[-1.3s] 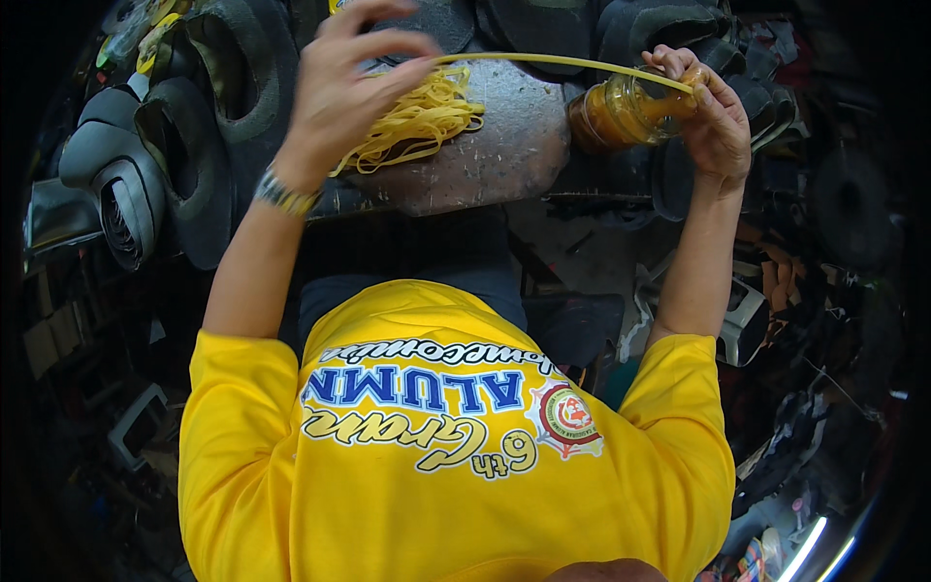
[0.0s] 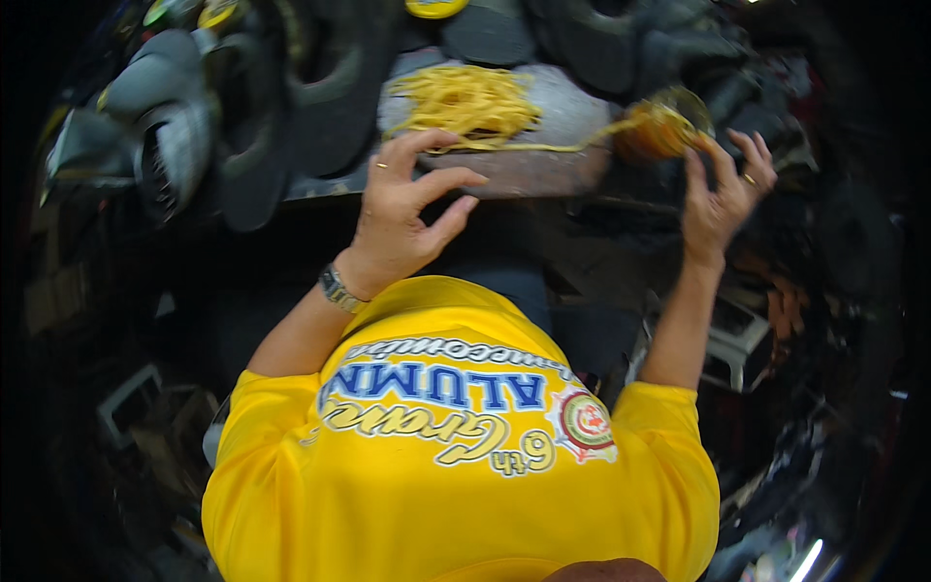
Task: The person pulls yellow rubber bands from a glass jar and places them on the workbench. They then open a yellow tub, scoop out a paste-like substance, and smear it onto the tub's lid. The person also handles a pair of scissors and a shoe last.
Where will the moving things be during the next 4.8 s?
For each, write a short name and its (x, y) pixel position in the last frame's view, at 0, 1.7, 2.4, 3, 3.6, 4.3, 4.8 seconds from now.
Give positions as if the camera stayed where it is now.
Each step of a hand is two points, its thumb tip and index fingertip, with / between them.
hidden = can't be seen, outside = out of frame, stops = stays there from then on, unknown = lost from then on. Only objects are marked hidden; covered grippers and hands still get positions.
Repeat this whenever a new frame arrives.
left hand: (462, 203)/(474, 182) (390, 239)/(396, 213) (437, 227)/(451, 199) (452, 240)/(473, 217) (461, 237)/(481, 213) (478, 242)/(500, 221) (543, 299)/(568, 286)
right hand: (690, 150)/(701, 141) (620, 323)/(644, 306) (606, 306)/(630, 287) (617, 269)/(628, 258) (754, 230)/(760, 221) (778, 207)/(777, 213) (652, 357)/(679, 342)

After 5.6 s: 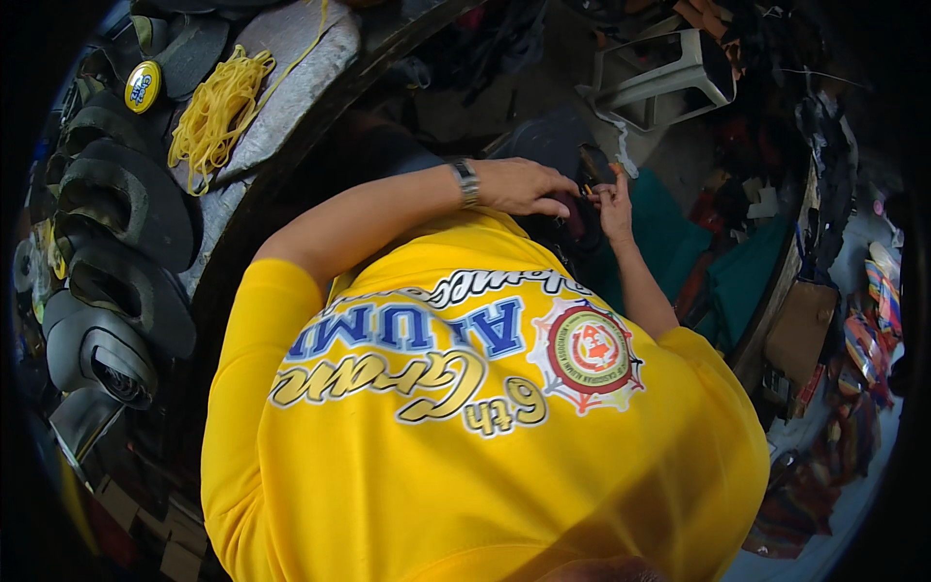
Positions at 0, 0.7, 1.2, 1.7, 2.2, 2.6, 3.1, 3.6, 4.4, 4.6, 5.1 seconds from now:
orange and black scissors: (591, 189) (583, 174) (582, 183) (585, 186) (638, 198) (449, 74) outside outside (525, 46) (477, 16) (223, 16)
left hand: (569, 216)/(576, 196) (574, 228)/(589, 196) (571, 225)/(580, 186) (573, 218)/(581, 179) (534, 206)/(544, 171) (387, 225)/(381, 184) (322, 257)/(305, 234) (334, 243)/(317, 219) (305, 230)/(292, 214) (290, 231)/(292, 218) (289, 227)/(294, 211)
right hand: (604, 188)/(611, 163) (592, 201)/(600, 164) (589, 204)/(596, 167) (599, 205)/(598, 168) (658, 218)/(654, 173) (511, 115)/(495, 49) (434, 11)/outside (416, 6)/outside (567, 95)/(567, 27) (530, 57)/outside outside

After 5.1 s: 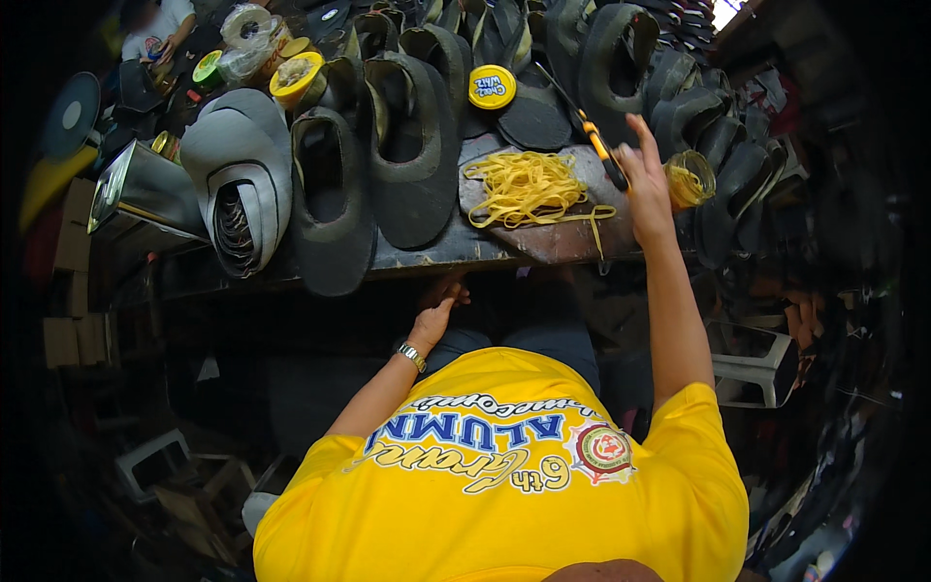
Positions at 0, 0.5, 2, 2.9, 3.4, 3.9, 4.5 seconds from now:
yellow Cheez Whiz jar lid: (492, 87) (492, 87) (713, 165) (694, 167) (696, 177) stops
orange and black scissors: (589, 128) (537, 73) (544, 86) stops
left hand: (454, 286)/(462, 277) (456, 288)/(462, 278) (568, 319)/(579, 276) (673, 221)/(654, 130) (668, 228)/(676, 139) (678, 229)/(655, 130) (678, 234)/(657, 133)
right hand: (623, 148)/(629, 117) (536, 103)/(565, 51) (715, 181)/(734, 131) (691, 192)/(684, 142) (696, 203)/(686, 151) (687, 191)/(710, 135) (679, 198)/(709, 127)

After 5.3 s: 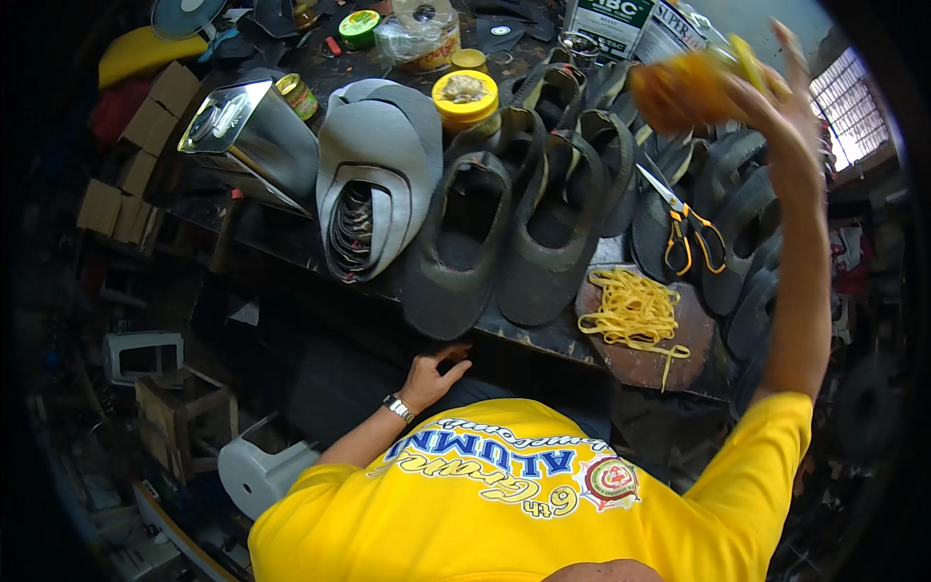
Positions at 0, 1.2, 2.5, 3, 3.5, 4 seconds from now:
glass jar of amber glue: (687, 90) (500, 42) hidden hidden hidden hidden
yellow Cheez Whiz jar lid: (748, 67) (502, 25) hidden hidden hidden hidden
yellow plastic tub: (467, 109) (458, 102) (584, 292) (655, 404) (670, 448) (686, 431)
yellow tub lid with dried glue lump: (464, 93) (462, 91) hidden (686, 391) (690, 460) (711, 442)
left hand: (467, 364)/(466, 344) (399, 360)/(395, 352) (460, 309)/(483, 187) (621, 348)/(655, 340) (660, 363)/(686, 397) (677, 359)/(699, 384)
right hand: (733, 89)/(760, 32) (468, 129)/(445, 62) (646, 266)/(678, 84) (657, 385)/(701, 340) (658, 451)/(705, 442) (680, 433)/(752, 406)

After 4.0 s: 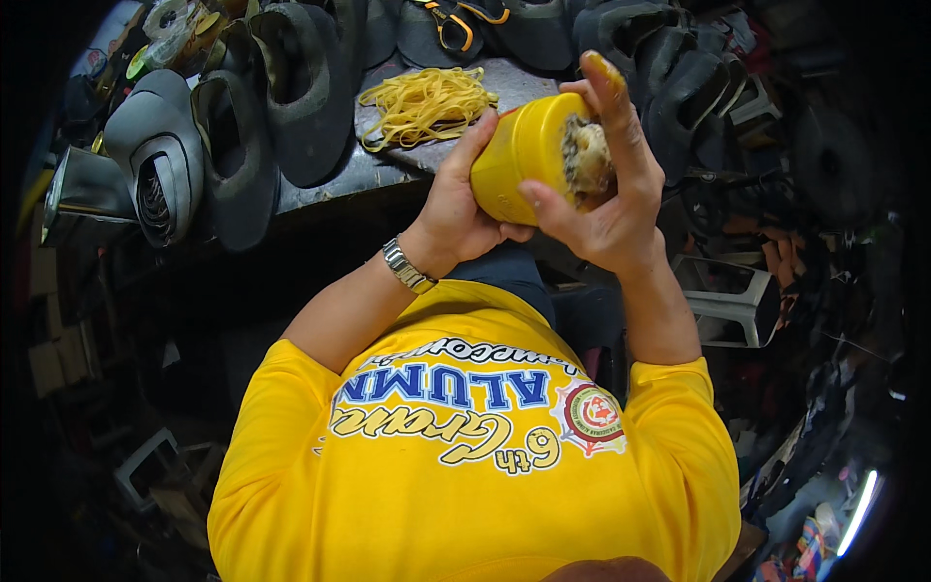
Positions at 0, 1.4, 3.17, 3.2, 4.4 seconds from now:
yellow plastic tub: (527, 163) (533, 215) (547, 179) (551, 178) (555, 66)
yellow tub lid with dried glue lump: (577, 157) (557, 144) (612, 137) stops
left hand: (480, 107)/(548, 128) (485, 162)/(551, 194) (486, 143)/(555, 166) (485, 145)/(556, 170) (549, 75)/(527, 60)
right hand: (531, 178)/(585, 64) (644, 167)/(594, 41) (538, 231)/(644, 114) (537, 217)/(647, 114) (582, 19)/(565, 44)

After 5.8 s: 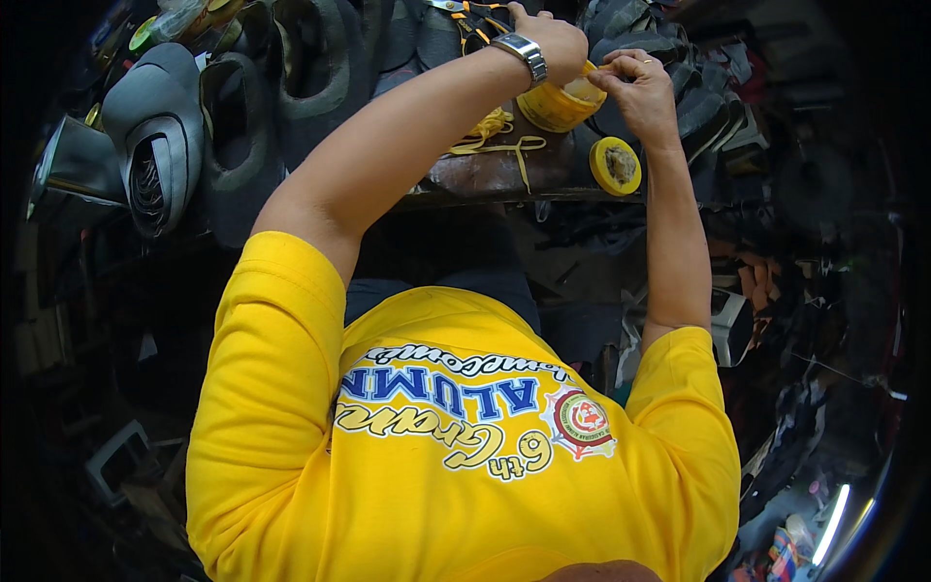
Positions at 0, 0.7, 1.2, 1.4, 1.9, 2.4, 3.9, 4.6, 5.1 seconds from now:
left hand: (552, 76)/(554, 59) (556, 76)/(550, 49) (542, 63)/(538, 64) (548, 63)/(543, 66) (548, 83)/(547, 68) (544, 83)/(550, 72) (588, 119)/(564, 31) (587, 116)/(564, 34) (583, 110)/(559, 26)
right hand: (590, 73)/(598, 67) (602, 75)/(600, 66) (582, 59)/(584, 57) (629, 30)/(622, 24) (575, 90)/(570, 78) (576, 108)/(579, 96) (627, 104)/(624, 59) (605, 113)/(593, 92) (596, 122)/(595, 97)

